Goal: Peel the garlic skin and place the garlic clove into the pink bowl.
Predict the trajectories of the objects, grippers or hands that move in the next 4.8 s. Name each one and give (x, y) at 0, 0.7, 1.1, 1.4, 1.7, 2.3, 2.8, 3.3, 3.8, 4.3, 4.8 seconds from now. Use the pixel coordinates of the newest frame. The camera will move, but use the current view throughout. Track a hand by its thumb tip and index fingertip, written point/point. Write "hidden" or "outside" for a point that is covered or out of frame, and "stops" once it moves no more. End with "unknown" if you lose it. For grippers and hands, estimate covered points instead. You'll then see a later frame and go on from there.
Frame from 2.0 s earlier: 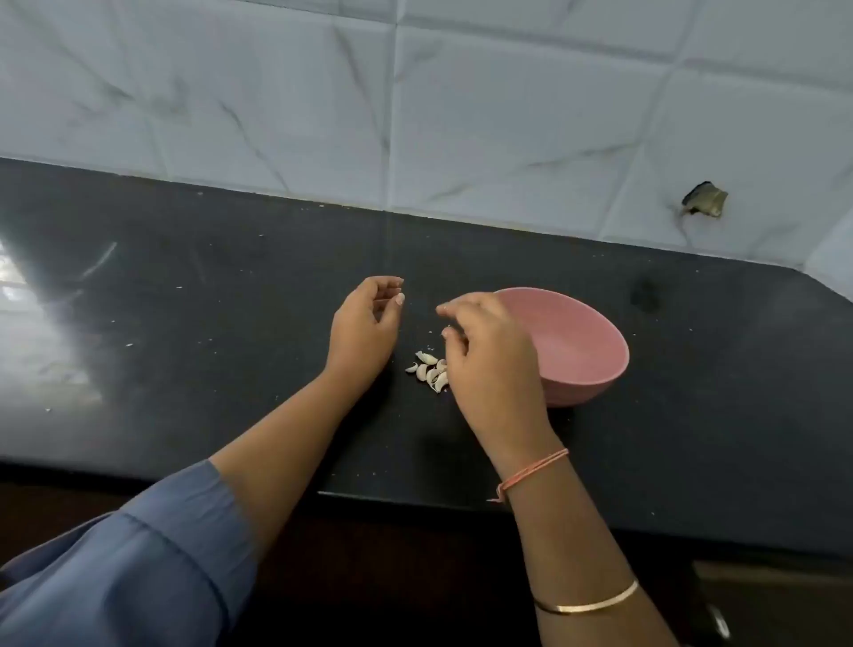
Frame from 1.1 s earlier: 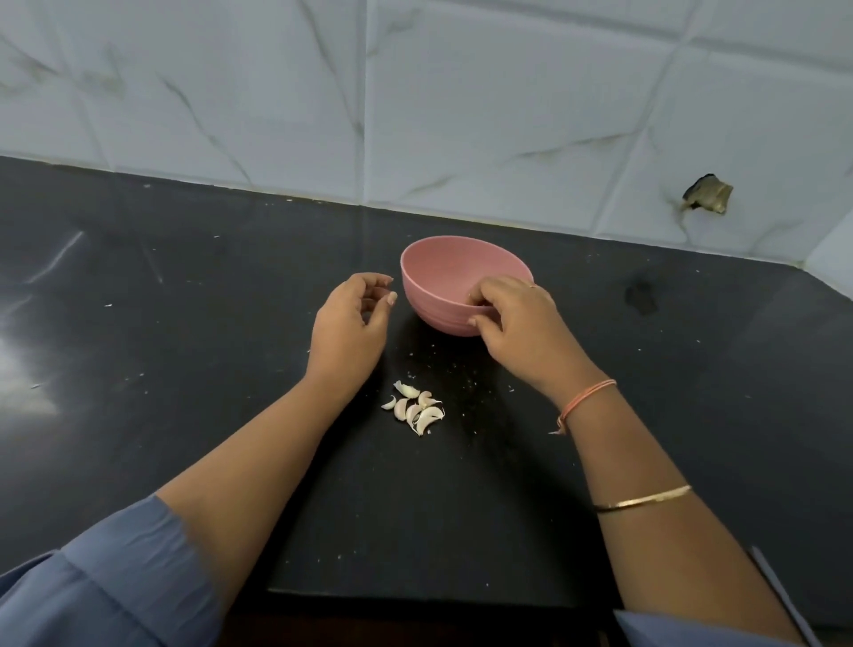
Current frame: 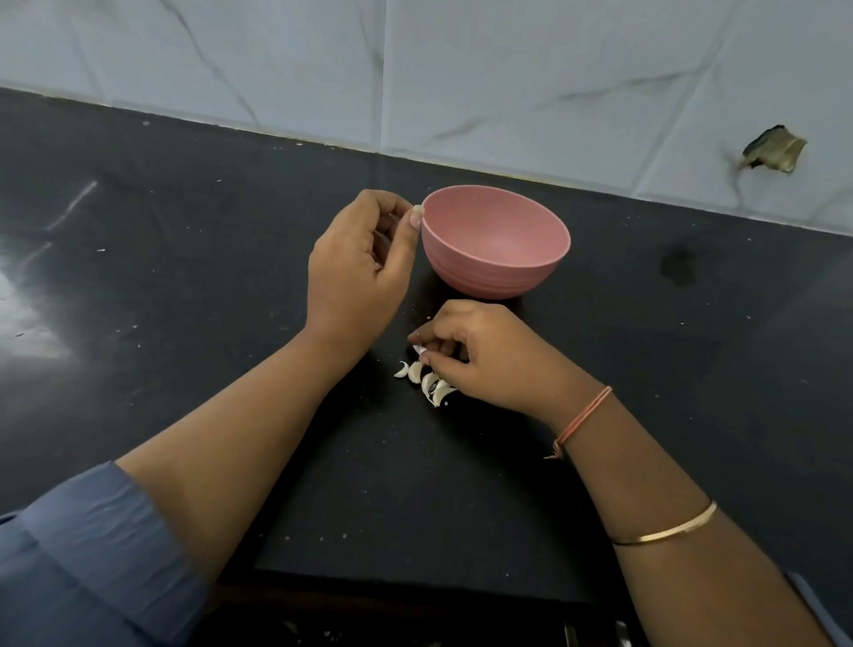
garlic clove: (420, 351) (471, 263) (465, 276) (467, 278) (468, 289) (480, 289) (484, 277) (475, 275) (473, 275) (473, 274) (485, 263)
left hand: (411, 204)/(409, 215) (457, 271)/(472, 251) (461, 275)/(471, 256) (457, 278)/(471, 254) (462, 291)/(472, 273) (457, 264)/(455, 259) (460, 283)/(473, 270) (463, 282)/(480, 264) (462, 283)/(481, 257) (461, 279)/(478, 265) (455, 274)/(469, 267)
right hand: (420, 348)/(402, 331) (477, 273)/(479, 255) (471, 286)/(474, 269) (477, 269)/(473, 265) (471, 296)/(476, 278) (480, 284)/(477, 283) (490, 283)/(486, 265) (483, 278)/(476, 260) (474, 281)/(470, 261) (472, 282)/(469, 252) (484, 268)/(483, 247)

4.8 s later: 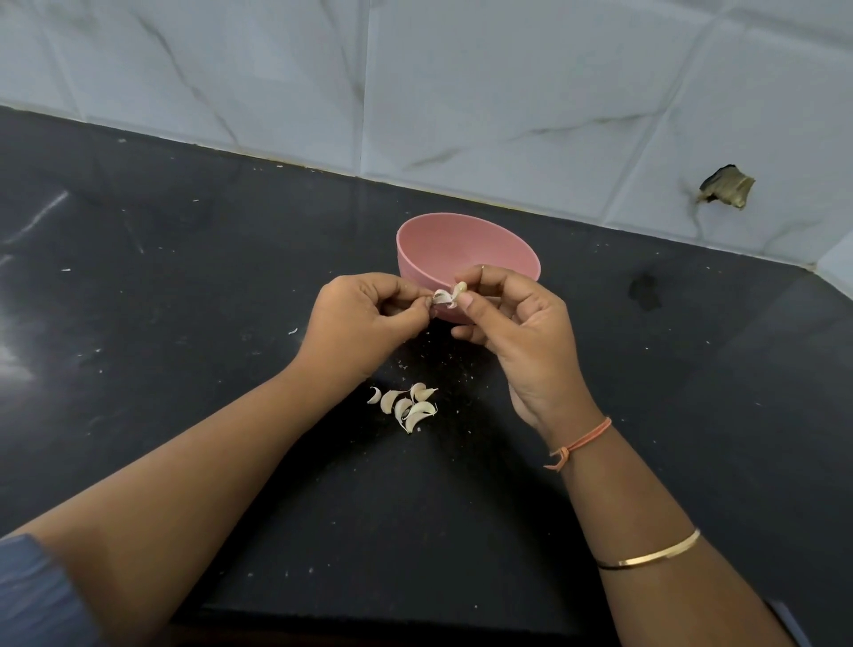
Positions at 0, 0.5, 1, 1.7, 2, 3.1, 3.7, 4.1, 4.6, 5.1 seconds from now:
garlic clove: (457, 292) (463, 294) (451, 301) (444, 308) (442, 306) (452, 299) (443, 315) stops
left hand: (429, 301)/(442, 295) (430, 295)/(433, 307) (440, 300)/(457, 279) (432, 306)/(446, 295) (429, 304)/(442, 296) (424, 298)/(420, 308) (429, 312)/(444, 308) (433, 313)/(440, 310) (432, 311)/(436, 312) (419, 305)/(426, 306)
right hand: (457, 296)/(455, 277) (461, 295)/(452, 280) (454, 303)/(453, 295) (448, 313)/(443, 305) (450, 311)/(442, 298) (456, 305)/(439, 290) (450, 314)/(444, 307) (450, 313)/(443, 304) (451, 312)/(437, 296) (444, 325)/(431, 301)

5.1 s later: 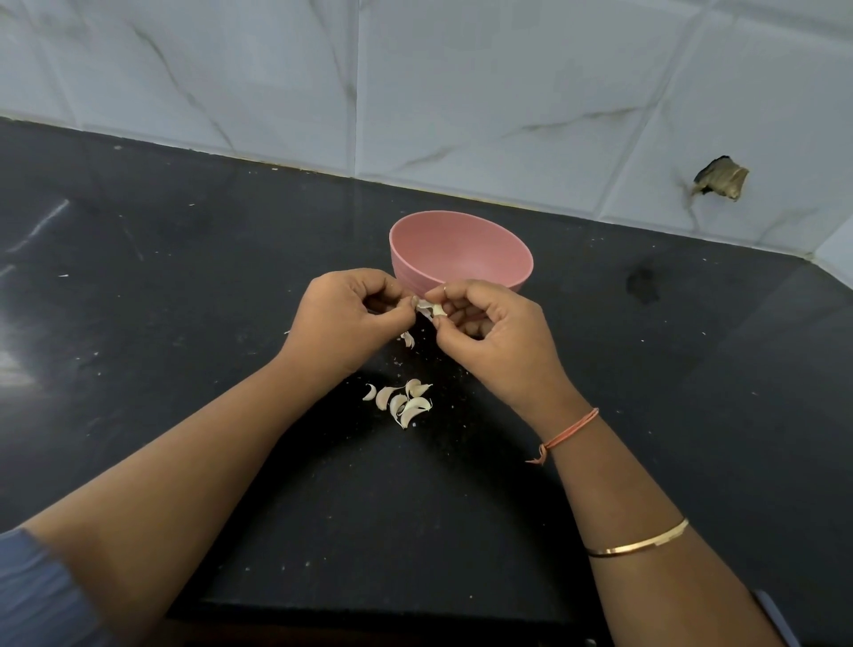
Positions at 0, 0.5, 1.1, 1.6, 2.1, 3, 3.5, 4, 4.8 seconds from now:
left hand: (412, 301)/(419, 302) (410, 292)/(393, 309) (414, 317)/(425, 309) (426, 313)/(436, 308) (409, 305)/(414, 305) (428, 310)/(439, 307) (434, 315)/(439, 319) (427, 308)/(427, 324) (408, 285)/(408, 310)
right hand: (436, 320)/(423, 297) (435, 322)/(429, 309) (438, 324)/(438, 313) (434, 320)/(436, 311) (438, 316)/(438, 308) (444, 314)/(436, 299) (437, 319)/(430, 305) (438, 312)/(425, 290) (455, 290)/(474, 341)

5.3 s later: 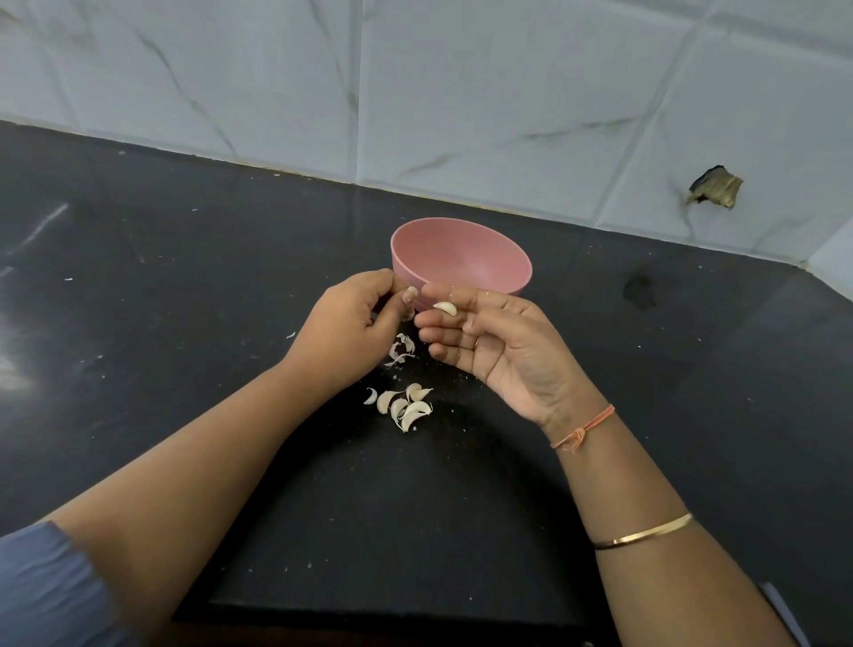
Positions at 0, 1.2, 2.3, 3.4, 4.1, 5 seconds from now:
garlic clove: (413, 391) (413, 391) (411, 390) (427, 328) (428, 350) (440, 298)
left hand: (408, 290)/(411, 309) (400, 285)/(392, 298) (410, 295)/(394, 307) (419, 296)/(415, 316) (417, 298)/(408, 319) (411, 294)/(403, 319)
right hand: (457, 331)/(422, 296) (465, 276)/(450, 264) (412, 396)/(407, 385) (428, 334)/(416, 317) (431, 355)/(422, 344) (451, 299)/(450, 302)

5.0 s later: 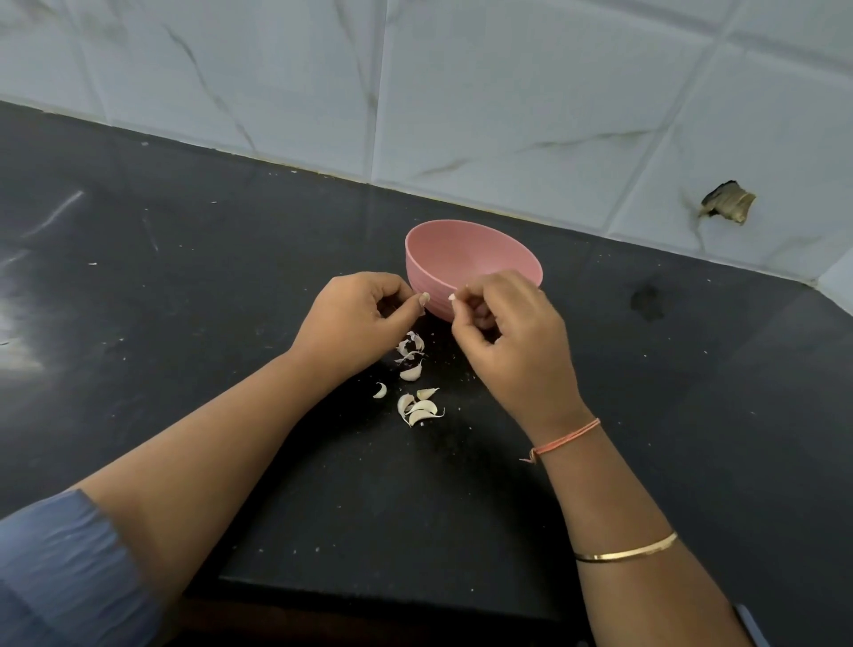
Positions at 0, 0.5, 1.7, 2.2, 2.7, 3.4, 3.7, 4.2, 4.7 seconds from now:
garlic clove: (453, 297) (468, 280) (446, 316) (443, 320) (441, 315) (450, 306) (450, 309) (448, 316) (446, 314)
left hand: (424, 293)/(414, 316) (424, 294)/(415, 315) (440, 317)/(454, 309) (435, 318)/(439, 322) (435, 312)/(445, 313) (429, 303)/(426, 316) (437, 315)/(436, 311) stops
right hand: (463, 298)/(463, 302) (484, 280)/(481, 284) (451, 321)/(450, 312) (444, 324)/(443, 318) (446, 322)/(451, 305) (450, 317)/(444, 299) (448, 323)/(451, 304) stops

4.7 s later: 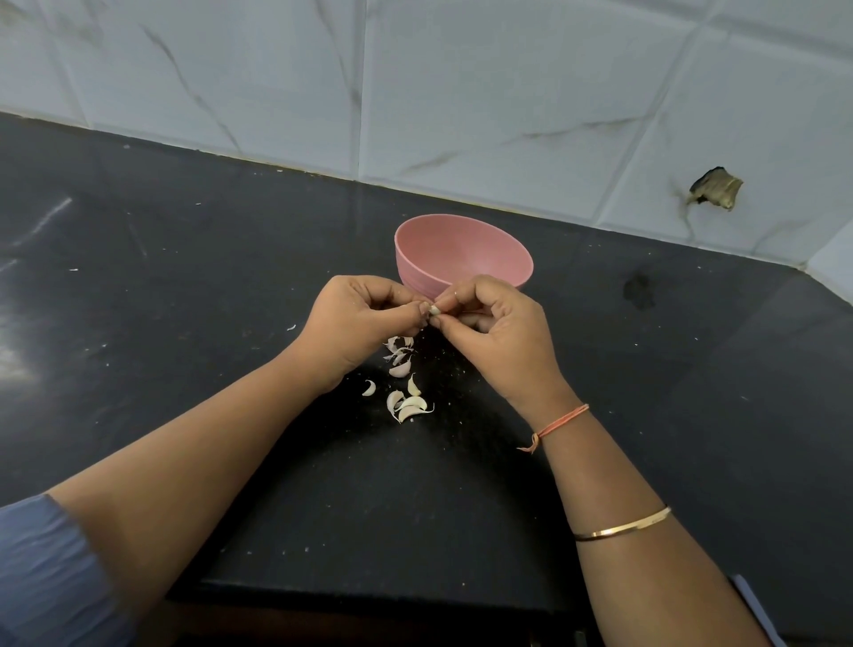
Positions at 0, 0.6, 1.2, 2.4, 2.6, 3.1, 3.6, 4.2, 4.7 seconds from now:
right hand: (432, 317)/(435, 305) (429, 320)/(434, 307) (439, 311)/(442, 302) (433, 321)/(430, 311) (437, 315)/(439, 302) (441, 310)/(439, 297) (437, 313)/(433, 301) (448, 305)/(435, 300) (448, 303)/(440, 304)

